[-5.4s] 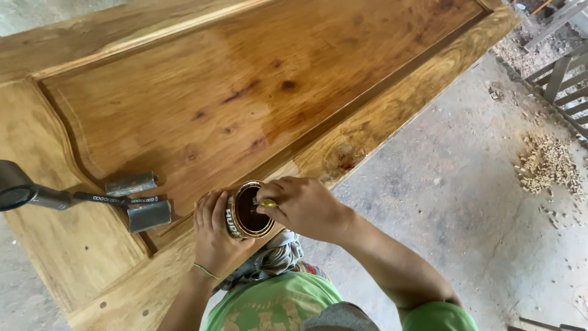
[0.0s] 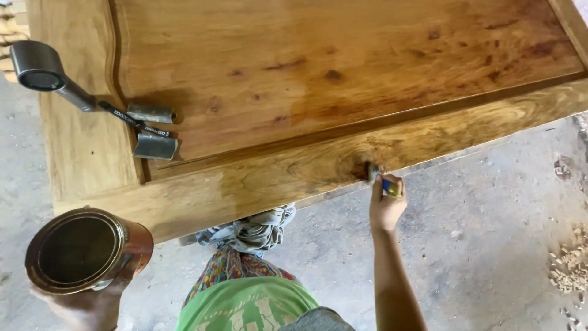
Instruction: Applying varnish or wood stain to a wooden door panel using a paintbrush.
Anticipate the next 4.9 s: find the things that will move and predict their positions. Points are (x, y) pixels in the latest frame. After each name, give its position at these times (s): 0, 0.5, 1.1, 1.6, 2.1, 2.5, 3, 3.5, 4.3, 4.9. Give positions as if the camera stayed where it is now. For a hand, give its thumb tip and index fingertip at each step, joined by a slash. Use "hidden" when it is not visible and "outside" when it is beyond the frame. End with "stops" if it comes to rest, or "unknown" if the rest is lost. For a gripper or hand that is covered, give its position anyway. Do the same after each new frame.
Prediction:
paintbrush with blue and yellow handle: (382, 180) (252, 218) (305, 190) (160, 225) (41, 236) outside (146, 201) (146, 209) (233, 151) (246, 147)
open can of varnish: hidden hidden (27, 251) (75, 216) (75, 218) (69, 210) (75, 204) outside outside outside
right hand: (372, 178)/(374, 179) (253, 219)/(255, 214) (302, 195)/(301, 182) (163, 228)/(170, 216) (31, 235)/(30, 225) outside (144, 205)/(143, 198) (141, 225)/(135, 219) (226, 147)/(230, 149) (251, 142)/(251, 138)

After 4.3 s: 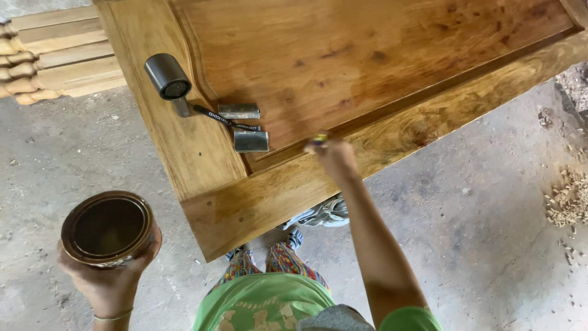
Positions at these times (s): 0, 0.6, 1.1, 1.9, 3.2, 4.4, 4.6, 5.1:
paintbrush with blue and yellow handle: (317, 143) (311, 140) (279, 165) (285, 149) (361, 158) (252, 246) (259, 247) (167, 273)
open can of varnish: (110, 230) (114, 222) (121, 222) (116, 223) (82, 239) (132, 251) (147, 256) (171, 264)
left hand: (154, 236)/(69, 231) (157, 229)/(78, 220) (164, 232)/(83, 226) (161, 232)/(77, 227) (132, 246)/(38, 244) (167, 269)/(104, 244) (173, 276)/(111, 248) (190, 283)/(135, 254)
right hand: (312, 141)/(311, 143) (316, 135)/(314, 131) (275, 170)/(273, 167) (286, 148)/(284, 147) (361, 153)/(360, 152) (249, 257)/(257, 258) (256, 249)/(257, 238) (160, 277)/(160, 266)

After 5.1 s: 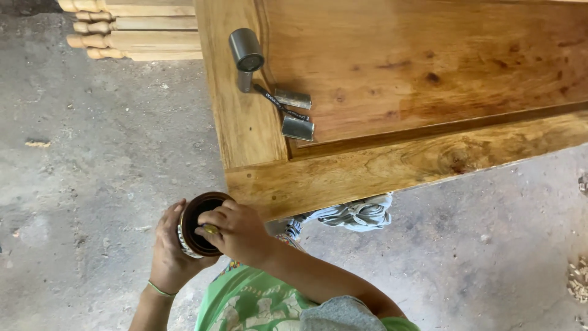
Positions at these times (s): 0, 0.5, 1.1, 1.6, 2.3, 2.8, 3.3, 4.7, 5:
paintbrush with blue and yellow handle: (207, 230) (221, 225) (243, 196) (305, 190) (220, 199) (358, 160) (244, 219) (306, 196) (348, 170)
open can of varnish: (206, 225) (218, 214) (213, 204) (153, 205) (111, 229) (105, 235) (106, 236) hidden hidden
left hand: (217, 249)/(180, 206) (227, 237)/(192, 197) (221, 223)/(183, 188) (181, 221)/(111, 198) (145, 241)/(69, 233) (141, 246)/(64, 240) (141, 245)/(65, 241) unknown
right hand: (200, 232)/(203, 221) (221, 235)/(220, 223) (243, 207)/(244, 195) (313, 185)/(314, 181) (211, 208)/(213, 203) (349, 154)/(353, 155) (243, 224)/(245, 218) (295, 200)/(299, 196) (353, 154)/(350, 159)

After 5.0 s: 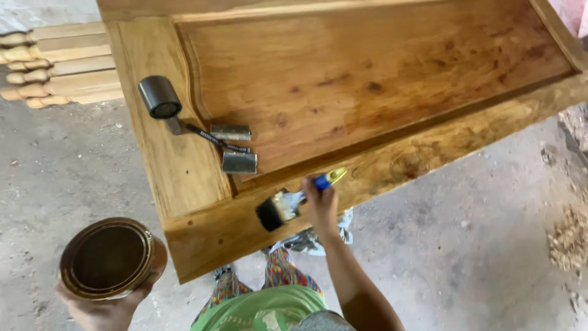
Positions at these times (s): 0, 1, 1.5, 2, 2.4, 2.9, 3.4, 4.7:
paintbrush with blue and yellow handle: (300, 197) (286, 143) (271, 168) (323, 165) (412, 196) (418, 225) (368, 233) (355, 221)
open can of varnish: hidden (153, 239) (205, 228) (202, 232) stops
curled gray sandpaper piece: (231, 132) (245, 114) (236, 136) (288, 137) (396, 161) (416, 188) hidden hidden
curled gray sandpaper piece: (240, 163) (240, 163) (233, 152) (287, 148) (391, 172) (406, 196) (366, 211) hidden
black wrist strap of handheld blower: (216, 141) (216, 141) (216, 141) (216, 141) (216, 141) (220, 142) (183, 161) (192, 160)
right hand: (302, 181)/(300, 185) (263, 135)/(263, 130) (252, 163)/(258, 152) (307, 161)/(303, 146) (391, 179)/(403, 179) (405, 201)/(415, 216) (360, 217)/(366, 222) (353, 200)/(355, 208)

